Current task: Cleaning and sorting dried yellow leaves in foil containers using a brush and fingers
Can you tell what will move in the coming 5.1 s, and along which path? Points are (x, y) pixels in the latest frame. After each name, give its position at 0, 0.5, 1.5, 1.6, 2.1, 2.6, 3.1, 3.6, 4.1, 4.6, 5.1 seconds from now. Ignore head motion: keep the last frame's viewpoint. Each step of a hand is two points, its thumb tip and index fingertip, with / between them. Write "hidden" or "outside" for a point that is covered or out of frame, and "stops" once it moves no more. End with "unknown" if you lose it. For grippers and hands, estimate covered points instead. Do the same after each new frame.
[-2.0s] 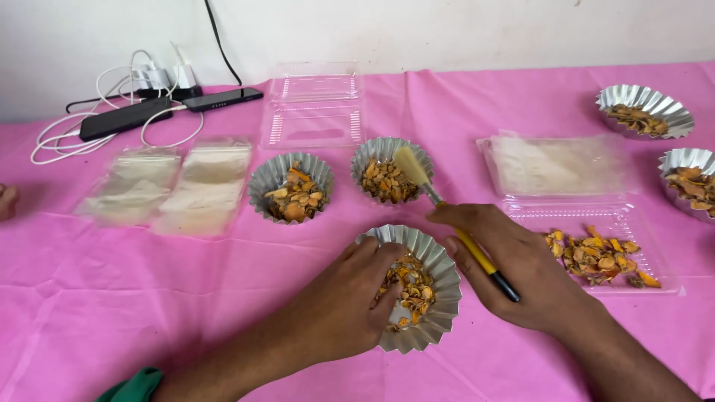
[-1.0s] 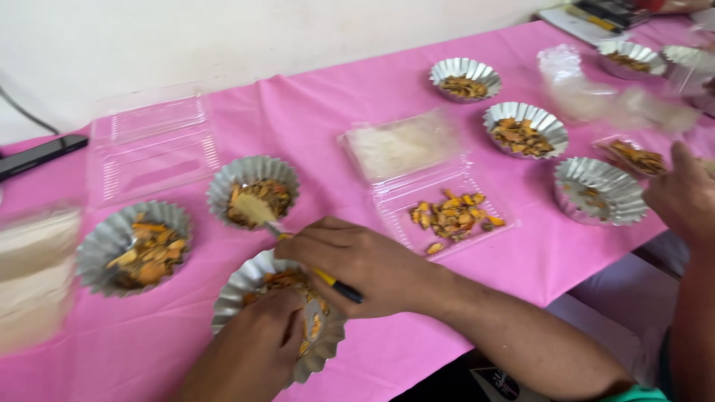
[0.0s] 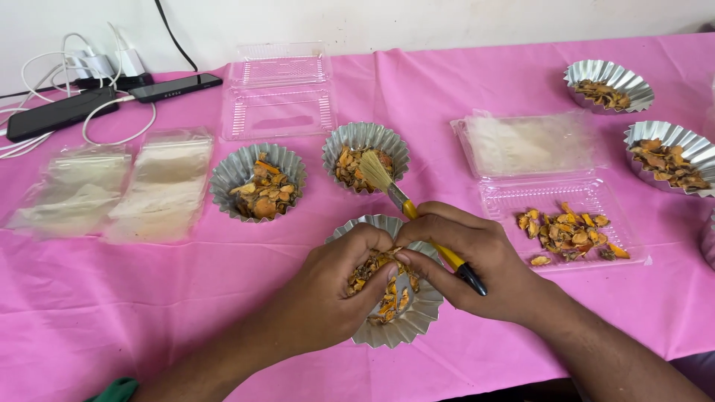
yellow-handled paintbrush: (423, 223) (418, 226) (461, 265) (465, 277) (477, 253) (421, 232) (418, 237) (468, 256) (480, 273) (446, 203) (506, 163)
dried yellow leaf piece: (394, 254) (393, 256) (361, 229) (368, 229) (372, 234) (387, 256) (388, 257) (368, 233) (362, 226) (381, 239) hidden
left hand: (395, 267)/(396, 263) (389, 265)/(386, 273) (360, 238)/(365, 250) (364, 234)/(364, 249) (365, 240)/(362, 254) (382, 256)/(380, 266) (380, 268)/(381, 275) (363, 244)/(354, 259) (359, 235)/(350, 252) (377, 252)/(373, 259) (361, 250)/(359, 253)
right hand: (402, 255)/(394, 246) (401, 254)/(395, 251) (464, 270)/(441, 252) (456, 274)/(440, 269) (483, 252)/(462, 248) (403, 267)/(391, 250) (396, 271)/(388, 257) (491, 270)/(453, 231) (501, 287)/(462, 257) (437, 236)/(413, 214) (483, 194)/(485, 201)

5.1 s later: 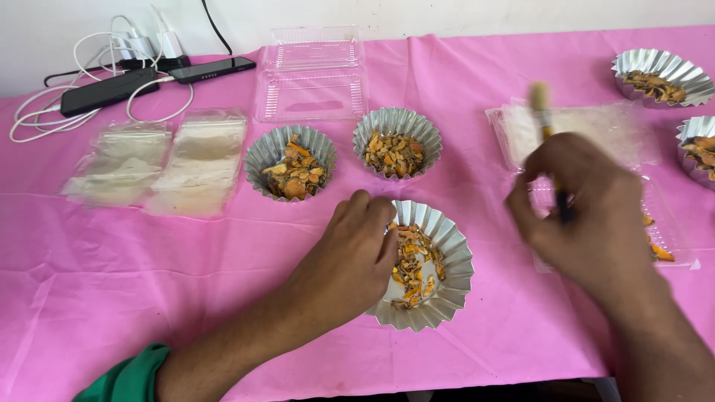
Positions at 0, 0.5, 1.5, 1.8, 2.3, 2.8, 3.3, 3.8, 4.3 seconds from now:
yellow-handled paintbrush: (552, 152) (593, 140) (444, 220) (444, 221) (441, 229) (446, 233) (484, 218) (519, 238) (487, 255)
dried yellow leaf piece: hidden hidden hidden hidden (417, 255) (419, 257) (409, 232) (391, 202) (385, 200)
left hand: (392, 235)/(390, 238) (354, 268)/(372, 273) (357, 286)/(381, 274) (351, 275)/(379, 275) (411, 253)/(408, 274) (416, 259)/(417, 278) (403, 241)/(398, 255) (385, 219)/(382, 224) (383, 217)/(371, 228)
right hand: (524, 184)/(526, 190) (561, 168)/(557, 165) (439, 253)/(423, 237) (438, 252)/(426, 239) (422, 269)/(410, 249) (427, 261)/(422, 255) (481, 230)/(465, 203) (527, 246)/(521, 215) (488, 269)/(465, 246)

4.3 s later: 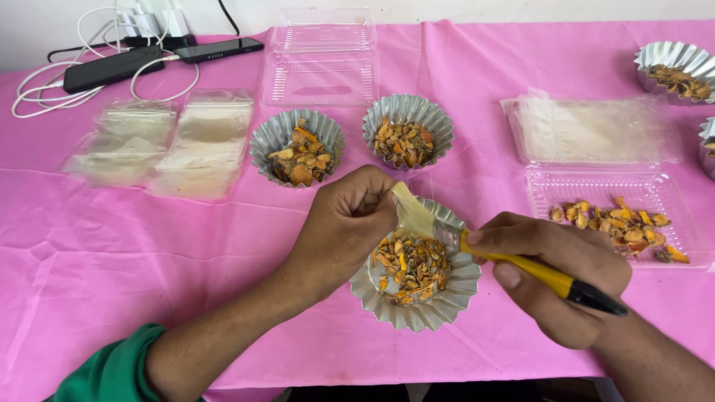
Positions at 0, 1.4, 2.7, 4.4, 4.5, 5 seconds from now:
yellow-handled paintbrush: (503, 252) (466, 225) (517, 266) (610, 144) (599, 147) (575, 161)
dried yellow leaf piece: (397, 192) (433, 234) (397, 196) hidden hidden hidden
left hand: (394, 209)/(381, 220) (427, 240)/(419, 256) (391, 213)/(387, 225) (346, 254)/(394, 238) (345, 256)/(385, 250) (348, 256)/(372, 262)
right hand: (503, 267)/(479, 243) (441, 240)/(437, 224) (499, 258)/(479, 248) (599, 155)/(574, 152) (587, 163)/(564, 159) (566, 173)/(543, 168)

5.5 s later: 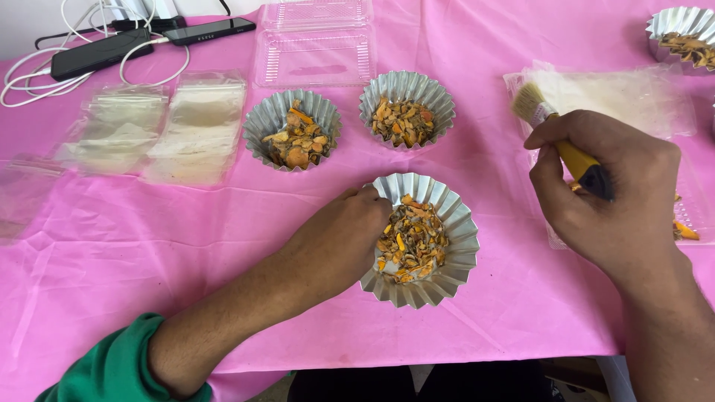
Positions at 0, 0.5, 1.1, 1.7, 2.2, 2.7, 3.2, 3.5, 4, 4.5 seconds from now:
yellow-handled paintbrush: (563, 143) (490, 183) (477, 202) (465, 217) (510, 236) (543, 246) (529, 260) (470, 200) (472, 204) (468, 211)
dried yellow leaf piece: hidden hidden (436, 213) (427, 226) (396, 181) (401, 186) (398, 185) (414, 202) (431, 216) (430, 222)
left hand: (345, 234)/(373, 237) (415, 237)/(402, 243) (410, 219)/(397, 226) (417, 230)/(410, 238) (390, 203)/(374, 205) (392, 206)/(379, 207) (389, 206)/(377, 206) (401, 212)/(396, 220) (422, 222)/(419, 232) (422, 225)/(413, 237)
right hand: (556, 154)/(531, 152) (476, 199)/(454, 191) (445, 216)/(441, 214) (435, 227)/(431, 224) (497, 241)/(477, 213) (518, 246)/(497, 227) (513, 243)/(493, 236) (451, 220)/(439, 203) (449, 221)/(436, 212) (437, 220)/(435, 210)

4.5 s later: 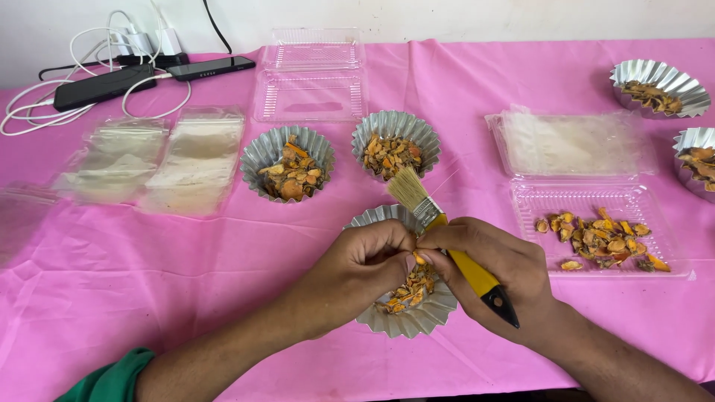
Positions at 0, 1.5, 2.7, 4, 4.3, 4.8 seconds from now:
yellow-handled paintbrush: (454, 248) (490, 284) (629, 185) (450, 231) (456, 236) (461, 234)
dried yellow leaf piece: (419, 258) (389, 219) hidden hidden hidden hidden
left hand: (411, 259)/(403, 272) (381, 234)/(371, 242) (351, 270)/(352, 292) (403, 263)/(391, 279) (422, 261)/(409, 273) (425, 265)/(418, 276)
right hand: (425, 257)/(423, 247) (481, 279)/(460, 261) (594, 198)/(607, 202) (432, 261)/(427, 261) (431, 261)/(426, 254) (438, 259)/(438, 263)

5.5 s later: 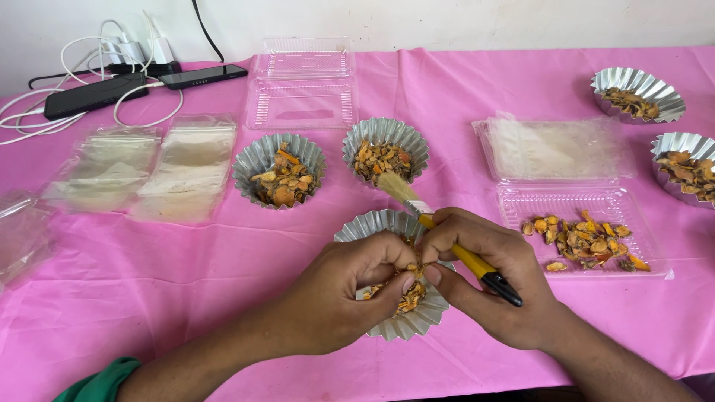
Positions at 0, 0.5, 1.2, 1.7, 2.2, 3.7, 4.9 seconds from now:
yellow-handled paintbrush: (448, 239) (535, 260) (528, 258) (500, 268) (490, 227) (456, 277) (502, 246)
dried yellow leaf piece: (414, 268) (384, 226) (388, 223) (383, 217) (405, 237) (408, 277) (374, 225)
left hand: (412, 277)/(407, 284) (380, 230)/(376, 240) (383, 232)/(385, 233) (381, 228)/(389, 218) (386, 254)/(398, 245) (407, 287)/(390, 290) (368, 232)/(363, 227)
right hand: (425, 265)/(428, 272) (570, 280)/(541, 253) (550, 283)/(523, 248) (503, 276)/(472, 255) (485, 244)/(463, 230) (422, 278)/(416, 276) (494, 258)/(479, 230)

